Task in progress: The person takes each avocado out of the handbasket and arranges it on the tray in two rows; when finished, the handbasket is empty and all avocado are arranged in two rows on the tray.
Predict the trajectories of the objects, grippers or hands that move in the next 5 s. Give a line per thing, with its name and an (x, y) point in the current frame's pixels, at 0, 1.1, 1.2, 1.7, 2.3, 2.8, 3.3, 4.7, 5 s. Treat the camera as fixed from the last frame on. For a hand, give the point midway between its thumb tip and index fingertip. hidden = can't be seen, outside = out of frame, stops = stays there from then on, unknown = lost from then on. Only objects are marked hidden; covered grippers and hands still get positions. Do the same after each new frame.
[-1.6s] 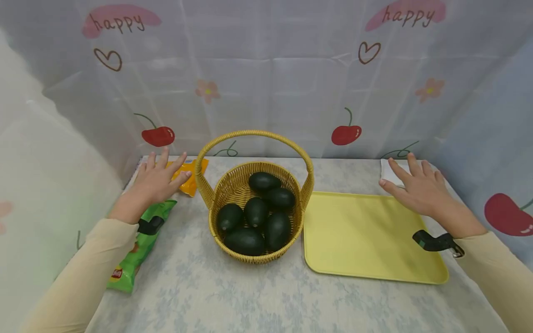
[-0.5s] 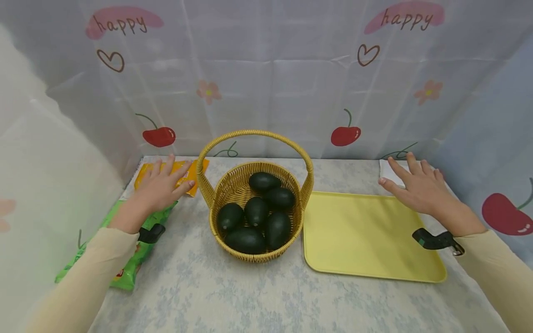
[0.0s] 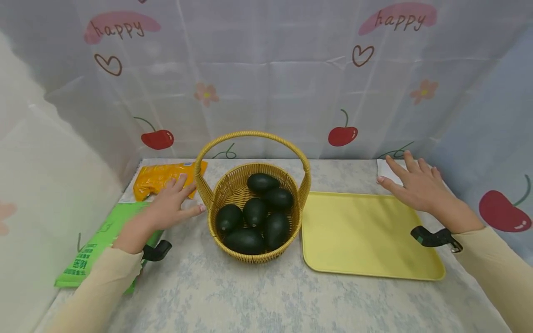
left hand: (204, 195) (221, 194) stops

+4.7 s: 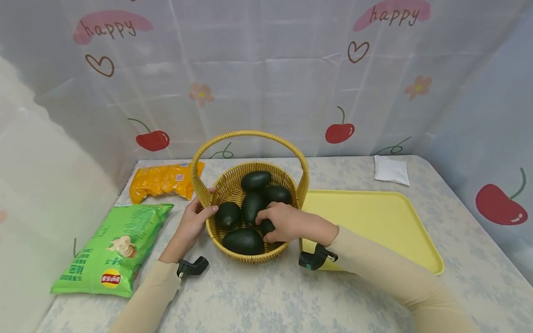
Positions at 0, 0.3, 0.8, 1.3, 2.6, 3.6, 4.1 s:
dark green avocado: (273, 229) (273, 229) (275, 226) (290, 218) (323, 205) (316, 198) (313, 201)
right hand: (263, 233) (263, 233) (265, 227) (283, 216) (320, 202) (312, 194) (309, 195)

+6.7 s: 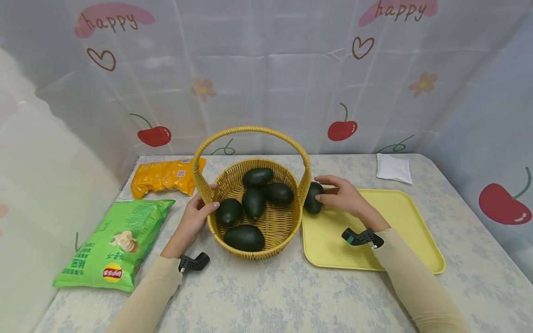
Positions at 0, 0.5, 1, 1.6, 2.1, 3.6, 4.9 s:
dark green avocado: (244, 238) (244, 238) (244, 238) (244, 238) (244, 238) (255, 237) (263, 234)
right hand: (317, 189) (326, 182) (331, 186) (304, 210) (258, 223) (250, 242) (255, 239)

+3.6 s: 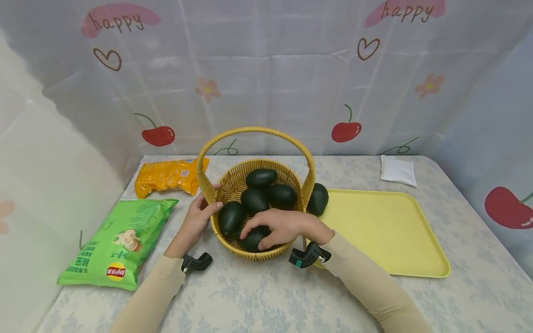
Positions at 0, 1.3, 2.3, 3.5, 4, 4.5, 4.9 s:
dark green avocado: (257, 238) (265, 235) (293, 218) (349, 204) (357, 201) stops
right hand: (253, 243) (258, 239) (293, 220) (348, 200) (353, 196) stops

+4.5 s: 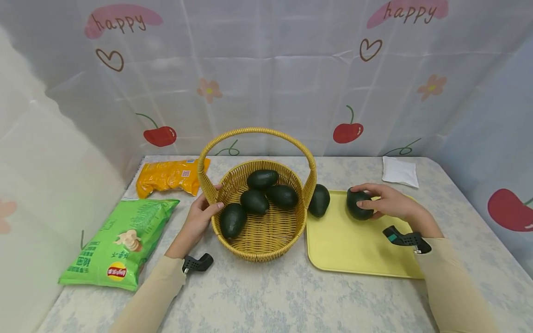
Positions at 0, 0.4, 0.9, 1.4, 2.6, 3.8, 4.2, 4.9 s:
dark green avocado: (360, 203) (360, 202) (350, 204) (346, 206) (360, 202) stops
right hand: (355, 198) (354, 197) (352, 196) (347, 201) (358, 195) (373, 184) (352, 192) (283, 212)

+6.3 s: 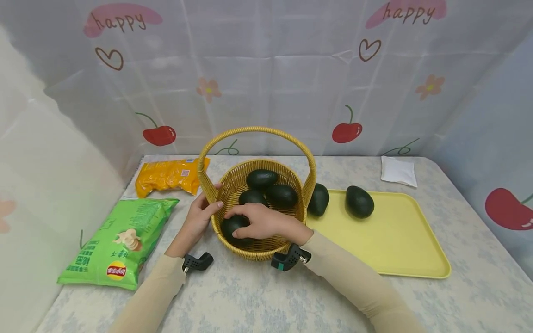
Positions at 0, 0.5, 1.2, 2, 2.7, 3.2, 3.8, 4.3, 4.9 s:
dark green avocado: (237, 229) (240, 234) (244, 237) (279, 221) (316, 219) (350, 211) (391, 201) (405, 202) (408, 204)
right hand: (232, 226) (234, 234) (239, 240) (275, 221) (316, 218) (349, 208) (391, 196) (399, 196) (403, 199)

